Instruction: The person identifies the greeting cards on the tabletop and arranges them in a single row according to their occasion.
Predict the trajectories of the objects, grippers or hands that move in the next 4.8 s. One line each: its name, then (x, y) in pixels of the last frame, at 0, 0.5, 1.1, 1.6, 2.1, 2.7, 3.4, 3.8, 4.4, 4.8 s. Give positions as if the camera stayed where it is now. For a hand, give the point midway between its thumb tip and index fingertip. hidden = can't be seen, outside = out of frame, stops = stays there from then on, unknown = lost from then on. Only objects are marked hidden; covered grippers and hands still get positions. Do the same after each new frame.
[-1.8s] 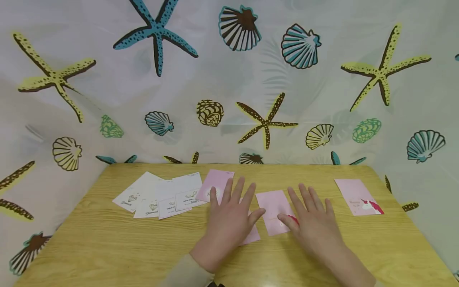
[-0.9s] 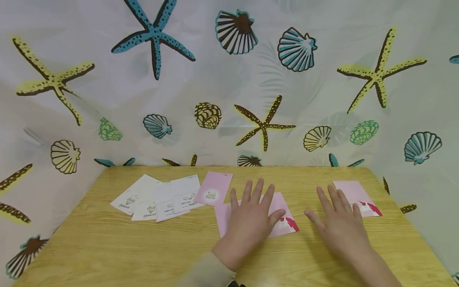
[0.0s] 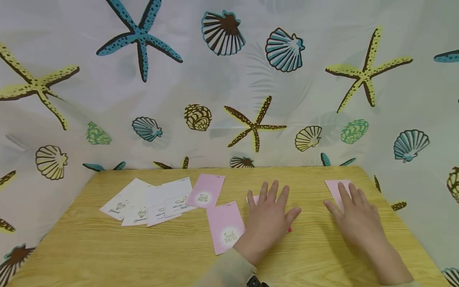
pink unicorn greeting card: (346, 195) (346, 195) (346, 195) (346, 195) (346, 195) (349, 196) (352, 195) (349, 187) (343, 190) (340, 188)
left hand: (275, 192) (286, 191) (300, 192) (311, 196) (324, 207) unknown
right hand: (310, 187) (323, 186) (333, 186) (337, 186) (340, 187) (342, 187) (344, 191) (341, 189) (335, 191) (330, 192)

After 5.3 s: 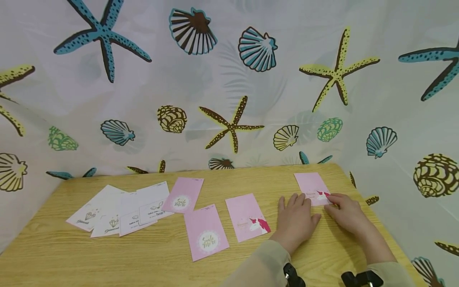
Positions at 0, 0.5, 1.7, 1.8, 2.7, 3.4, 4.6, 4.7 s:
left hand: (294, 201) (294, 200) (251, 186) (244, 187) (221, 206) (223, 217) stops
right hand: (305, 195) (304, 195) (278, 186) (274, 186) (247, 196) stops

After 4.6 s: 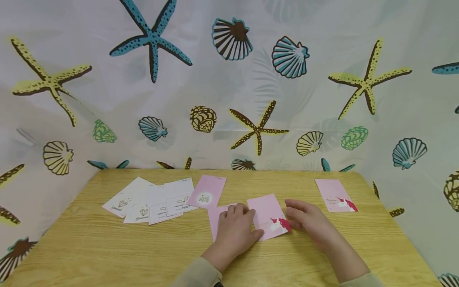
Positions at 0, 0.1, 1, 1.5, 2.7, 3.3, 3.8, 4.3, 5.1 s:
pink unicorn greeting card: (268, 217) (268, 217) (269, 211) (273, 203) (298, 193) (307, 194) stops
left hand: (244, 215) (244, 215) (244, 210) (247, 203) (271, 194) (282, 195) (282, 195) stops
right hand: (267, 198) (268, 198) (266, 203) (270, 198) (294, 193) (303, 194) (305, 197) (305, 199) (302, 200)

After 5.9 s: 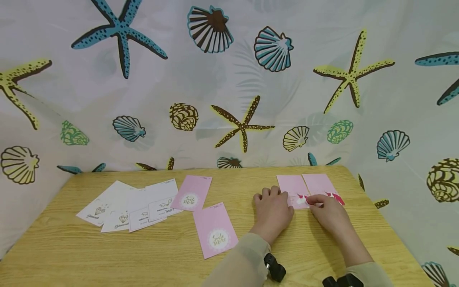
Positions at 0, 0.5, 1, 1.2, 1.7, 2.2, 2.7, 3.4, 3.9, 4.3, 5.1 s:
left hand: (271, 196) (271, 195) (266, 188) (256, 183) (225, 185) (202, 200) (198, 213) (194, 219) (194, 219) (194, 218) (197, 216)
right hand: (289, 197) (289, 197) (287, 191) (281, 190) (258, 192) (235, 198) (225, 204) (221, 207) (221, 207) (220, 209) (220, 214)

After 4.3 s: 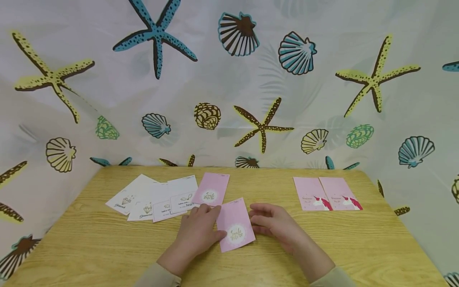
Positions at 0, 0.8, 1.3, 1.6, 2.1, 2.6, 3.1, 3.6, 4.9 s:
pink Smile More greeting card: (235, 225) (240, 223) (250, 212) (257, 203) (269, 192) (278, 189) (283, 191) stops
left hand: (213, 213) (215, 211) (223, 207) (228, 199) (241, 189) (250, 185) (256, 187) (260, 190) (260, 191)
right hand: (238, 205) (238, 210) (248, 201) (254, 194) (266, 185) (275, 185) (279, 188) (279, 190) (274, 192)

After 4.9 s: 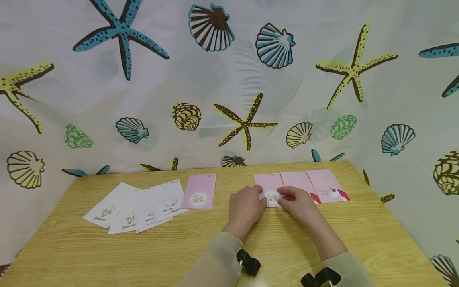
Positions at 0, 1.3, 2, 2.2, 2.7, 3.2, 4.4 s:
left hand: (248, 190) (249, 192) (237, 180) (224, 177) (192, 184) (176, 188) (177, 195)
right hand: (261, 190) (259, 193) (260, 184) (253, 181) (226, 183) (210, 184) (202, 188)

